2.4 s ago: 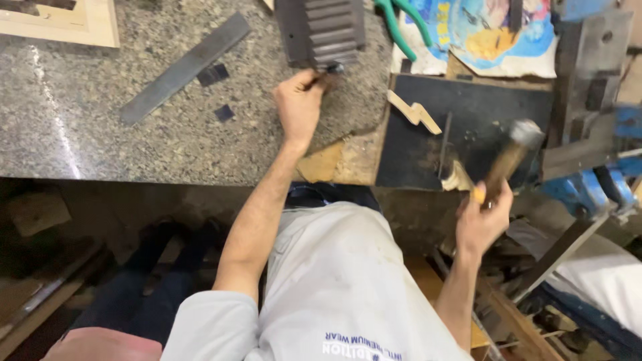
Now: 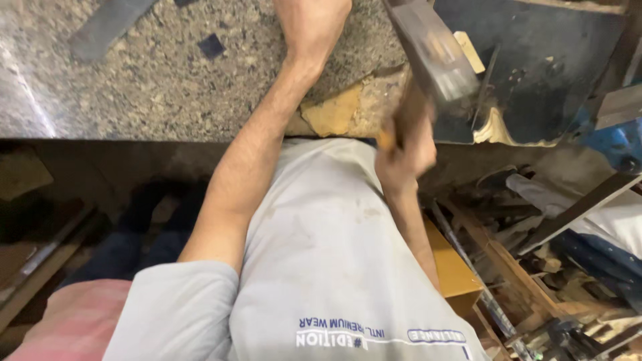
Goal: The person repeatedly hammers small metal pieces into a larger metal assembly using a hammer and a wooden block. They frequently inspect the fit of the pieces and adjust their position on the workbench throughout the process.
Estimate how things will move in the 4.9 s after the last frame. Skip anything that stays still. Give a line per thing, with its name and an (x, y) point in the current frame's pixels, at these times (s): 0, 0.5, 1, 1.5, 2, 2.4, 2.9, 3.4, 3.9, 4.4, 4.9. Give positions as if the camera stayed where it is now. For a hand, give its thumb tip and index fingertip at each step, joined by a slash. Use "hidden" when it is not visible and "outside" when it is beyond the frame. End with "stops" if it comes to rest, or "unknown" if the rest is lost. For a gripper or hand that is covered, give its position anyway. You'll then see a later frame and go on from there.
wooden-handled hammer: (423, 85) (437, 92) (420, 91) (415, 79) (444, 76) (531, 101) (505, 101) stops
bent steel strip: hidden hidden outside outside outside (397, 18) (444, 85) (436, 58) (429, 53) (430, 49) (488, 43)
zigzag wooden template block: (468, 52) (468, 52) (468, 52) (468, 52) (468, 52) (468, 52) (468, 52) (468, 52) (441, 30) (438, 32) (446, 43)
right hand: (389, 111)/(433, 93) (396, 128)/(445, 116) (386, 130)/(429, 113) (382, 120)/(422, 98) (407, 116)/(456, 95) (516, 121)/(552, 102) (448, 102)/(453, 76) (443, 78)/(452, 59) (432, 58)/(448, 40) (433, 57)/(447, 37) (492, 64)/(545, 31)

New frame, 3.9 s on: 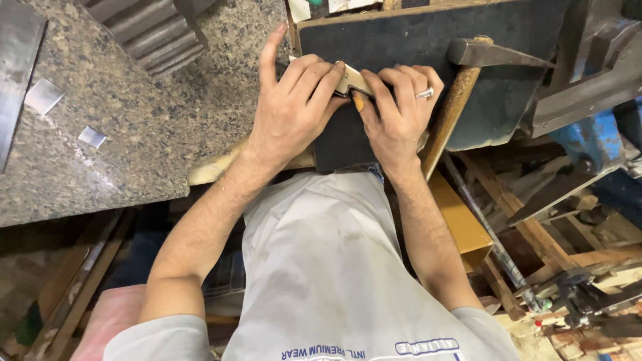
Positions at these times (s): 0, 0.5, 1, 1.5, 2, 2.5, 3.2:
bent steel strip: (347, 94) (348, 88) (384, 120) (468, 227) (348, 254) (230, 205) (211, 102)
zigzag wooden template block: (346, 78) (348, 72) (365, 78) stops
left hand: (338, 96)/(338, 67) (339, 93)/(341, 63) (343, 123)/(350, 119) (430, 239)/(436, 236) (339, 276)/(328, 240) (219, 232)/(214, 220) (233, 126)/(220, 109)
right hand: (357, 92)/(367, 74) (359, 89)/(367, 68) (398, 134)/(445, 109) (447, 253)/(490, 240) (358, 241)/(346, 220) (297, 228)/(304, 199) (249, 123)/(234, 111)

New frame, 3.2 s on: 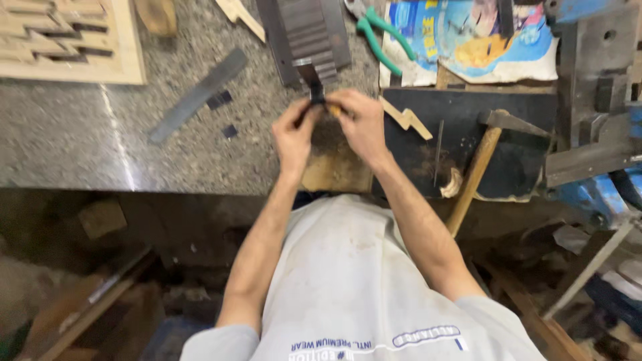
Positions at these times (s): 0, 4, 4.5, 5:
wooden-handled hammer: (481, 160) (364, 144) (380, 148) (411, 147)
left hand: (319, 110)/(315, 99) (313, 91)/(305, 95) (311, 92)/(304, 94) unknown
right hand: (332, 105)/(328, 93) (338, 187)/(352, 174) (343, 190)/(360, 178) (381, 189)/(404, 180)

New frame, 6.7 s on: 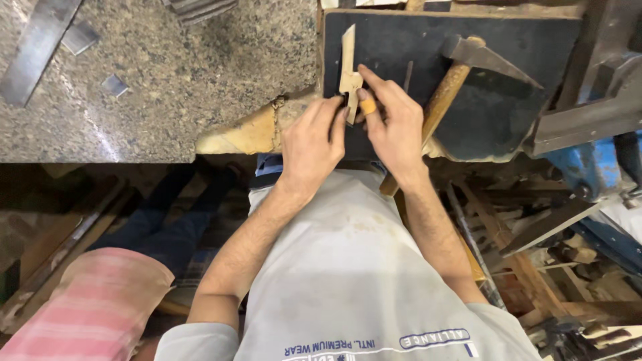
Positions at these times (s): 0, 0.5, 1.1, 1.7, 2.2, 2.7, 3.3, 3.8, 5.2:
wooden-handled hammer: (444, 95) (444, 95) (444, 95) (444, 95) (444, 95) (444, 95) (409, 130) (287, 98) (228, 61)
bent steel strip: (342, 88) (342, 82) (349, 115) (360, 138) (359, 131) (215, 46) (179, 10) (182, 9) outside
zigzag wooden template block: (350, 78) (351, 92) (366, 128) (370, 159) (368, 153) (382, 91) stops
left hand: (343, 113)/(339, 101) (333, 115)/(324, 98) (328, 145)/(330, 122) (325, 175)/(325, 160) (326, 166)/(328, 132) (228, 93)/(190, 56) (193, 52)/(206, 65) (190, 44)/(206, 58) (179, 33)/(192, 51)
right hand: (359, 94)/(359, 67) (352, 108)/(358, 88) (372, 151)/(381, 126) (366, 187)/(379, 168) (366, 176)/(379, 158) (417, 120)/(452, 104) (381, 162)/(411, 120) (287, 119)/(246, 104) (274, 110)/(228, 82)

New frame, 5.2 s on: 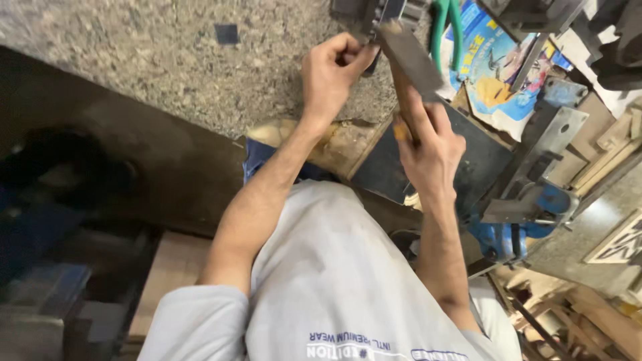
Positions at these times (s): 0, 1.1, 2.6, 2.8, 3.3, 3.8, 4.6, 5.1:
wooden-handled hammer: (409, 85) (452, 186) (470, 176) stops
bent steel strip: (389, 16) hidden (474, 118) (482, 110) (486, 113) (471, 123) (466, 148) (455, 178)
zigzag wooden template block: (418, 150) (418, 150) (447, 142) (446, 134) (446, 134) (436, 145) (440, 171) (438, 194)
left hand: (367, 47)/(356, 60) (360, 81)/(356, 70) (439, 145)/(441, 124) (446, 136)/(456, 105) (444, 142)/(456, 120) (430, 143)/(439, 129) (439, 167)/(442, 149) (429, 200)/(430, 185)
right hand: (402, 126)/(413, 96) (451, 196)/(466, 184) (458, 152)/(464, 143) (456, 146)/(466, 138) (454, 141)/(465, 135) (449, 153)/(456, 148) (456, 183)/(457, 180) (460, 212)/(460, 204)

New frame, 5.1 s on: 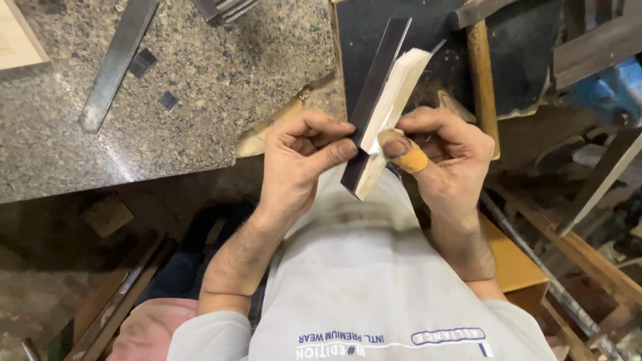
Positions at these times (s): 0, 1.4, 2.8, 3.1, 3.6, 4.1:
wooden-handled hammer: (480, 65) (480, 65) (589, 168) (617, 154) (617, 125) (625, 142)
bent steel strip: (372, 98) (369, 84) (598, 87) (598, 89) (600, 88) (606, 90)
zigzag wooden template block: (388, 120) outside stops
left hand: (349, 147)/(342, 128) (344, 119)/(343, 106) (587, 93)/(578, 85) (586, 93)/(579, 86) (590, 94)/(582, 87) (592, 94)/(584, 89)
right hand: (393, 140)/(400, 125) (388, 71)/(394, 57) (539, 173)/(556, 168) (551, 156)/(588, 155) (553, 146)/(589, 144) (563, 147)/(598, 144)

